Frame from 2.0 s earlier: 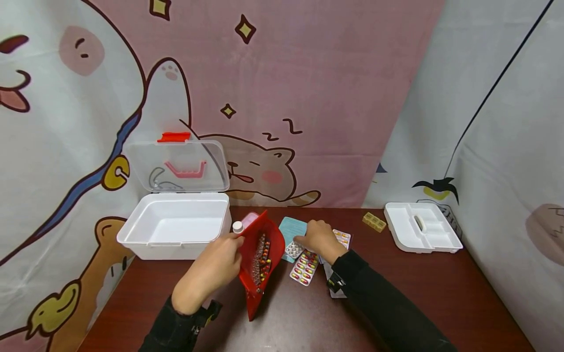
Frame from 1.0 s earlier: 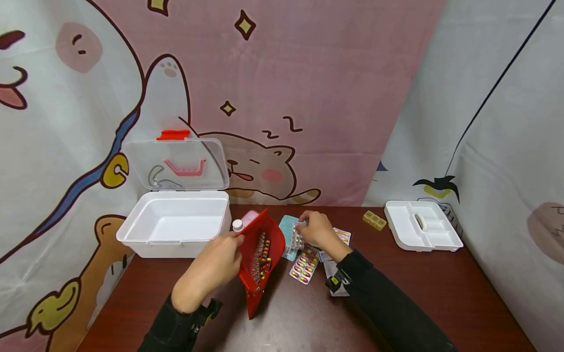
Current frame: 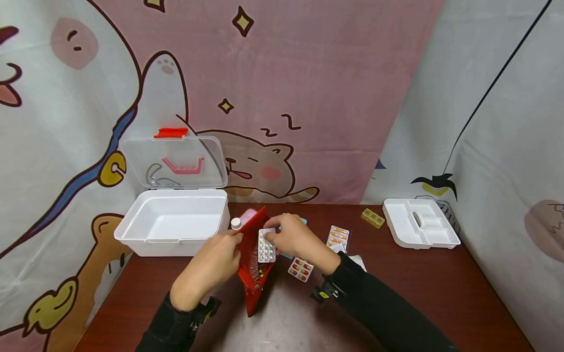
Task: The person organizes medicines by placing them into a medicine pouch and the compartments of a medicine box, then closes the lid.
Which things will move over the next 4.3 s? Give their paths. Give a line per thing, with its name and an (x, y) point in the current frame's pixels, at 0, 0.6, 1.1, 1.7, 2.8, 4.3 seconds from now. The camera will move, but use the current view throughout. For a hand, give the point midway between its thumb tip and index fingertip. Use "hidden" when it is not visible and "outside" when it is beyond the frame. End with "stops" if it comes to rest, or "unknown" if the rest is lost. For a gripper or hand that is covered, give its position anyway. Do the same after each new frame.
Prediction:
silver blister pack of small tablets: (267, 245) (254, 264) hidden hidden hidden hidden
right hand: (266, 234) (252, 256) (252, 264) (250, 260) (313, 226) (343, 237)

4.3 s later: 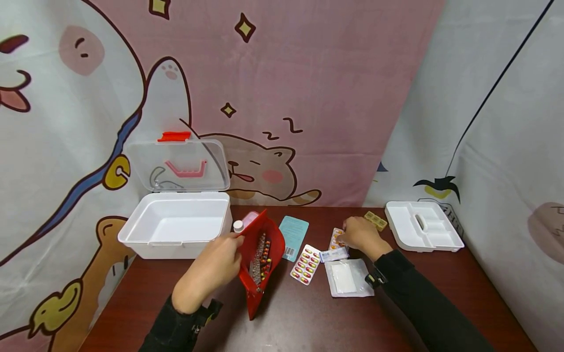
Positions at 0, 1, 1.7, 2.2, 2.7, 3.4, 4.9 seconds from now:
blister pack of orange capsules: (337, 240) (336, 219) (303, 222) (276, 245) (263, 253) (258, 261) (258, 257)
right hand: (345, 240) (338, 208) (305, 207) (278, 230) (265, 239) (263, 248) (304, 238)

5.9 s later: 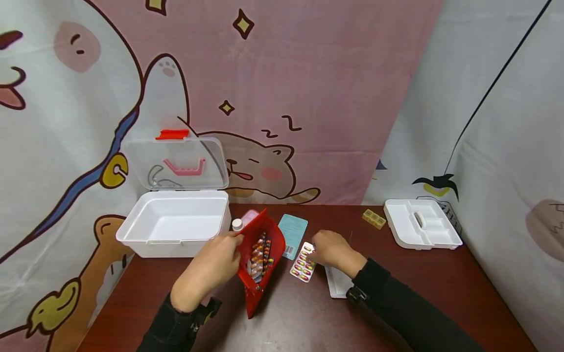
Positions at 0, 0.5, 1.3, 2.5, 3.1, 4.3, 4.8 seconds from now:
blister pack of red-yellow capsules: (304, 262) (307, 259) (303, 241) (265, 246) (260, 247) stops
right hand: (315, 257) (313, 249) (305, 225) (271, 230) (266, 228) (263, 237) (274, 228)

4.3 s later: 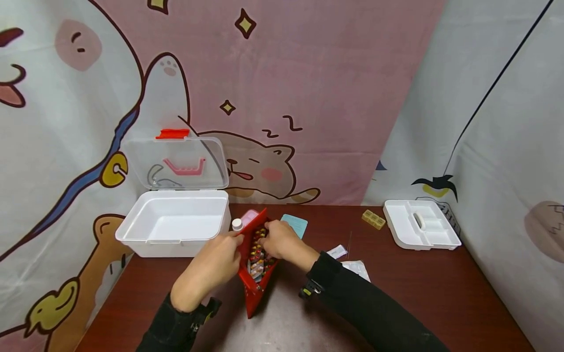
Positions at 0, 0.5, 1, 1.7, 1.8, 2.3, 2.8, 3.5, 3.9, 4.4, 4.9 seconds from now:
white gauze packet: (356, 270) (356, 270) (356, 270) (356, 270) (356, 270) (351, 281) (351, 279) (350, 280) (341, 273) (320, 251) (292, 239)
right hand: (263, 237) (274, 228) (295, 223) (322, 251) (325, 256) (339, 271) (341, 271) (340, 269) (335, 264) (322, 235) (300, 222)

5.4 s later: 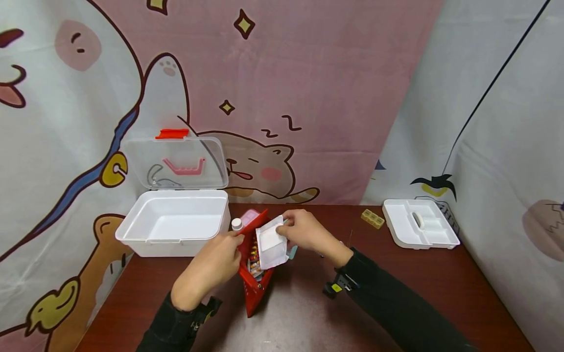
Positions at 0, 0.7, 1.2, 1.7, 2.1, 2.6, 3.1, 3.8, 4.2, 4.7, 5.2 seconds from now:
white gauze packet: (272, 242) (258, 245) (260, 241) (259, 242) (254, 249) (252, 252) stops
right hand: (279, 227) (266, 233) (270, 224) (268, 225) (260, 235) (258, 242) (259, 253) (279, 233) (302, 224) (324, 240) (330, 248)

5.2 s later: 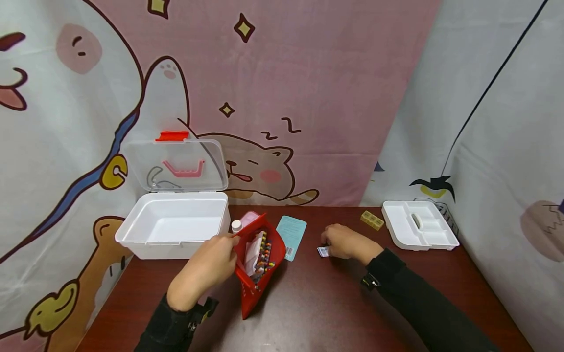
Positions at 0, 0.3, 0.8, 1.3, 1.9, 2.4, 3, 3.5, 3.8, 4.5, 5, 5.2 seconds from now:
small white and blue sachet: (325, 251) (323, 251) (322, 252) (319, 239) (296, 232) (264, 242) (256, 243) (257, 244) (255, 249) hidden hidden hidden
right hand: (330, 250) (329, 250) (328, 251) (319, 233) (297, 225) (268, 236) (257, 240) (258, 241) (258, 243) (294, 227) (337, 230) (347, 238)

